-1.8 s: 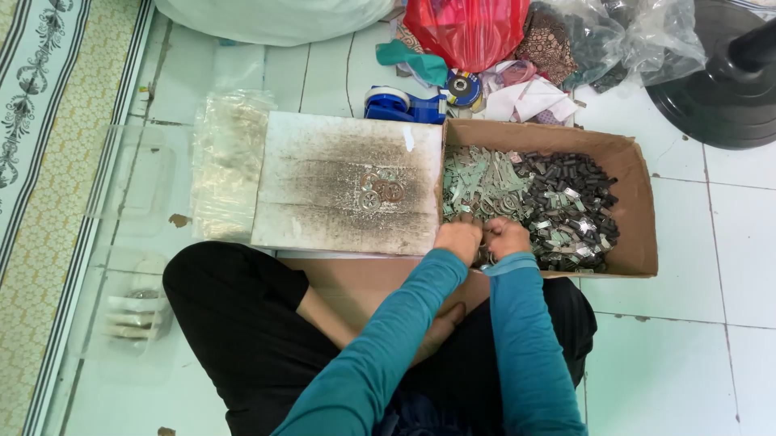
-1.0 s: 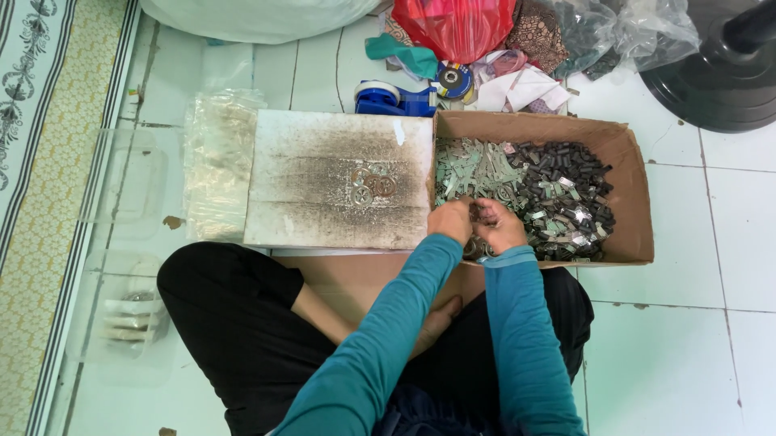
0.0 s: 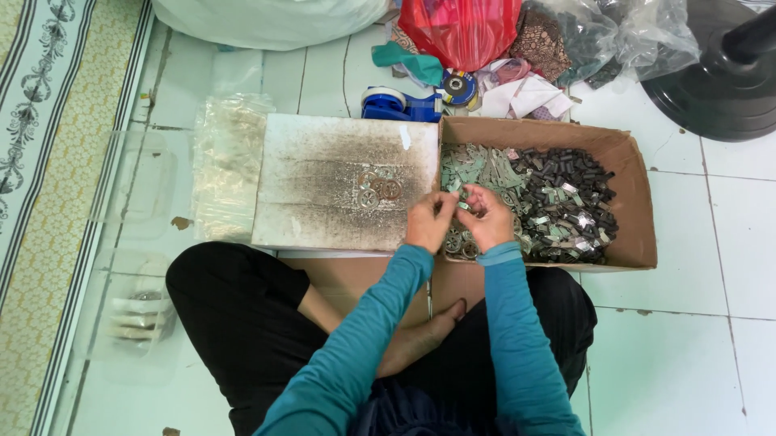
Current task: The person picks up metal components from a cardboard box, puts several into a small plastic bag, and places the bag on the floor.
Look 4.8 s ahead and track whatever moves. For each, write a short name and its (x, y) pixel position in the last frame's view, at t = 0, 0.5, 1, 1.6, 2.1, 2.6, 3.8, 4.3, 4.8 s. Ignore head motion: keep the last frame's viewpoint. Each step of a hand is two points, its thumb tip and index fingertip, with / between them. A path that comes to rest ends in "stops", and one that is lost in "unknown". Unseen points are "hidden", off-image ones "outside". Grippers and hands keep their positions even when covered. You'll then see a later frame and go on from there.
rusty brown metal disc: hidden hidden hidden (424, 191) (387, 203) stops
left hand: (457, 195)/(458, 206) (389, 195)/(383, 178) (464, 227)/(465, 218) (417, 202)/(420, 183) (453, 220)/(469, 209) (462, 242)/(459, 230) (365, 191)/(366, 177) (471, 235)/(472, 239) (465, 242)/(462, 243)
right hand: (457, 210)/(468, 189) (433, 187)/(436, 172) (479, 232)/(474, 208) (426, 196)/(434, 187) (477, 220)/(479, 213) (478, 228)/(478, 219) (395, 186)/(393, 177) (486, 234)/(485, 221) (482, 230)/(480, 225)

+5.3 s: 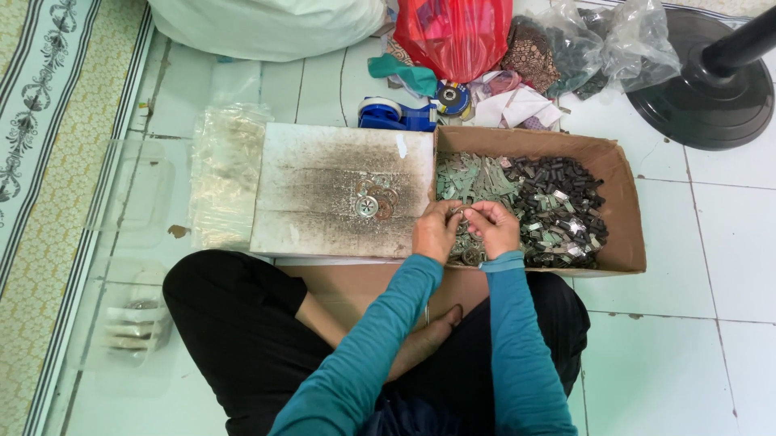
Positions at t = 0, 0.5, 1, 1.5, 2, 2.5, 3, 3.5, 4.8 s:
small clear plastic bag: hidden hidden hidden hidden hidden hidden (226, 179) (232, 183) (291, 191)
brass-toned metal disc: (464, 213) (387, 201) (385, 206) (385, 206) hidden hidden hidden hidden hidden
left hand: (460, 216)/(460, 203) (371, 198)/(373, 188) (467, 249)/(471, 249) (463, 251)/(463, 251) (386, 200)/(392, 188) (245, 206)/(252, 192) (226, 197)/(208, 184) (224, 200)/(211, 184) (253, 226)/(256, 238)
right hand: (464, 211)/(472, 207) (403, 196)/(396, 188) (482, 239)/(476, 226) (478, 244)/(476, 233) (404, 192)/(405, 184) (337, 178)/(333, 170) (238, 196)/(237, 196) (242, 193)/(237, 193) (317, 182)/(339, 141)

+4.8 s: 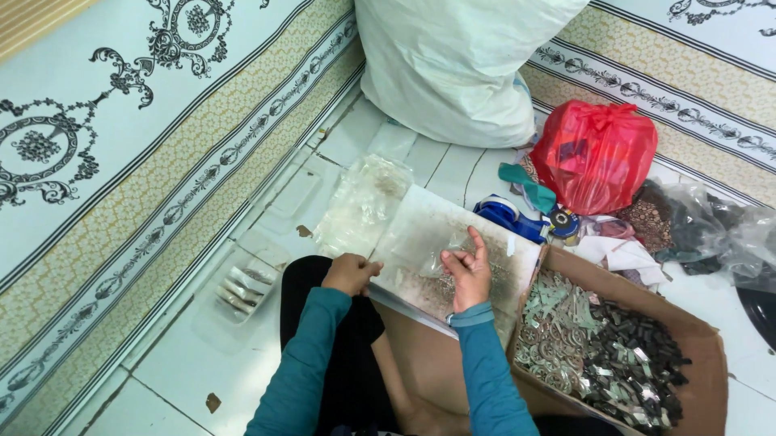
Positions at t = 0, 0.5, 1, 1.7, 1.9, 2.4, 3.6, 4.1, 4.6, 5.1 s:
small clear plastic bag: (420, 252) (451, 285) (458, 286) (458, 276) (449, 276) (455, 257) (482, 266) (471, 222) (483, 247) (482, 212)
silver slotted metal disc: (462, 287) (462, 287) (462, 287) (462, 287) (462, 287) (462, 287) (462, 287) (459, 285) (521, 255) hidden
left hand: (380, 265)/(374, 274) (456, 263)/(460, 244) (448, 261)/(458, 263) (441, 256)/(455, 250) (444, 252)/(460, 245) (464, 222)/(483, 221) (474, 260)/(487, 248) (448, 211)/(471, 192) (462, 249)/(480, 233) (450, 218)/(473, 190)
right hand: (444, 254)/(472, 231) (456, 274)/(490, 236) (477, 261)/(490, 245) (495, 270)/(501, 265) (474, 252)/(482, 243) (549, 231)/(551, 223) (523, 275)/(523, 269) (464, 287)/(472, 272) (529, 258)/(538, 253) (478, 300)/(487, 281)

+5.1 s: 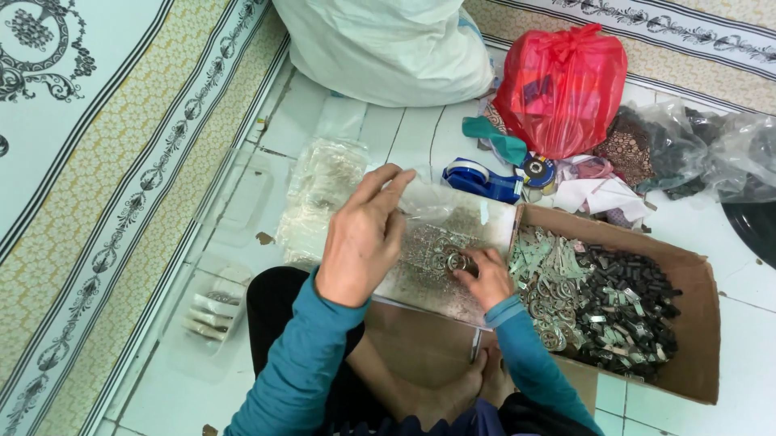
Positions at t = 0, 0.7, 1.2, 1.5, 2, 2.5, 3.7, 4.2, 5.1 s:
small clear plastic bag: (424, 202) (448, 227) (443, 210) (456, 239) (436, 215) (453, 232) (458, 227) (443, 212) (446, 211)
brass-toned metal disc: (458, 262) (438, 227) hidden hidden hidden hidden hidden hidden hidden
rusty brown metal disc: hidden (457, 263) (462, 270) (497, 234) hidden hidden hidden hidden hidden
dark metal disc: hidden hidden hidden hidden (461, 262) (469, 257) (461, 229) hidden hidden
left hand: (389, 215)/(409, 178) (422, 228)/(438, 203) (408, 219)/(429, 184) (431, 246)/(445, 221) (405, 218)/(424, 188) (432, 234)/(449, 212) (428, 231)/(445, 205) (412, 220)/(430, 185) (414, 221)/(429, 185)
right hand: (456, 272)/(464, 251) (472, 226)/(478, 212) (459, 278)/(467, 261) (504, 241)/(510, 230) (455, 271)/(457, 252) (470, 262)/(473, 249) (475, 228)/(484, 209) (460, 265)/(463, 244) (439, 264)/(457, 254)

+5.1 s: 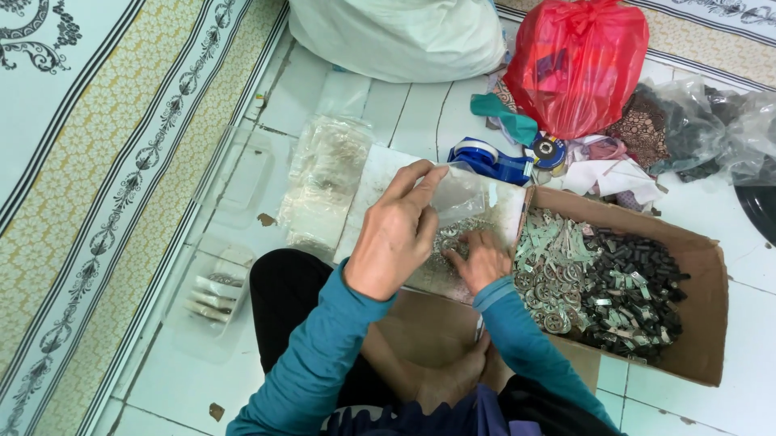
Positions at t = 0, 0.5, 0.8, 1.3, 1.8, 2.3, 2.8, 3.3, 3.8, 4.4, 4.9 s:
small clear plastic bag: (457, 197) (455, 206) (447, 201) (440, 206) (431, 194) (433, 201) (430, 196) (451, 206) (450, 199) (478, 163) (464, 234)
brown slotted metal disc: (461, 248) (496, 199) hidden hidden hidden hidden hidden hidden hidden hidden hidden
left hand: (423, 207)/(440, 170) (427, 210)/(439, 180) (419, 208)/(431, 177) (411, 211)/(423, 181) (406, 201)/(415, 169) (407, 201)/(420, 172) (401, 192)/(414, 163) (415, 181)/(416, 139) (374, 201)/(386, 182) (365, 204)/(377, 186) (435, 221)/(451, 208)
right hand: (445, 250)/(462, 240) (505, 203)/(518, 194) (473, 213)/(475, 200) (480, 216)/(487, 210) (473, 209)/(481, 194) (491, 207)/(502, 196) (467, 199)/(475, 172) (452, 214)/(458, 203) (449, 209)/(448, 204) (479, 178)/(480, 171) (471, 273)/(471, 264)

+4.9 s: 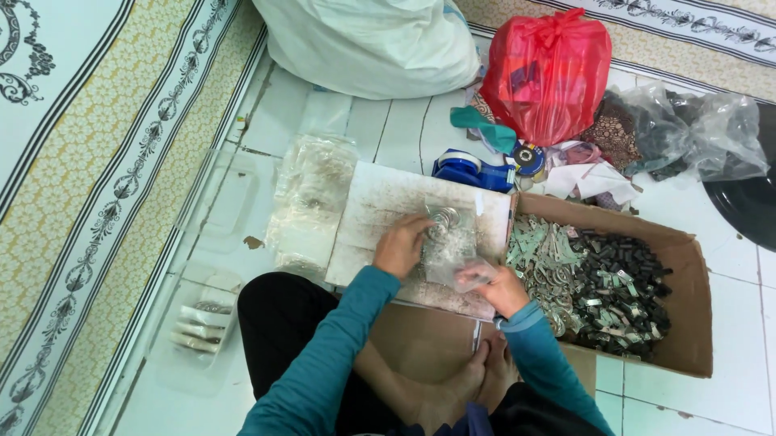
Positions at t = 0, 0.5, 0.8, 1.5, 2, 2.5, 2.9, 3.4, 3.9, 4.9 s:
small clear plastic bag: (451, 245) (467, 234) (471, 191) (479, 205) (528, 202) (508, 188) (454, 261) (455, 264) (454, 257) (457, 246)
left hand: (422, 234)/(436, 220) (439, 214)/(436, 202) (411, 222)/(421, 205) (443, 232)/(442, 200) (459, 234)/(462, 225) (449, 211)/(450, 205) (419, 229)/(434, 221) (446, 250)/(457, 237) (413, 295)/(438, 277) (457, 280)/(448, 277)
right hand: (460, 282)/(459, 274) (472, 246)/(467, 236) (480, 184)/(481, 179) (487, 207)/(483, 204) (557, 192)/(550, 187) (528, 193)/(523, 186) (464, 298)/(454, 288) (465, 307)/(455, 297) (468, 296)/(461, 288) (459, 285)/(460, 267)

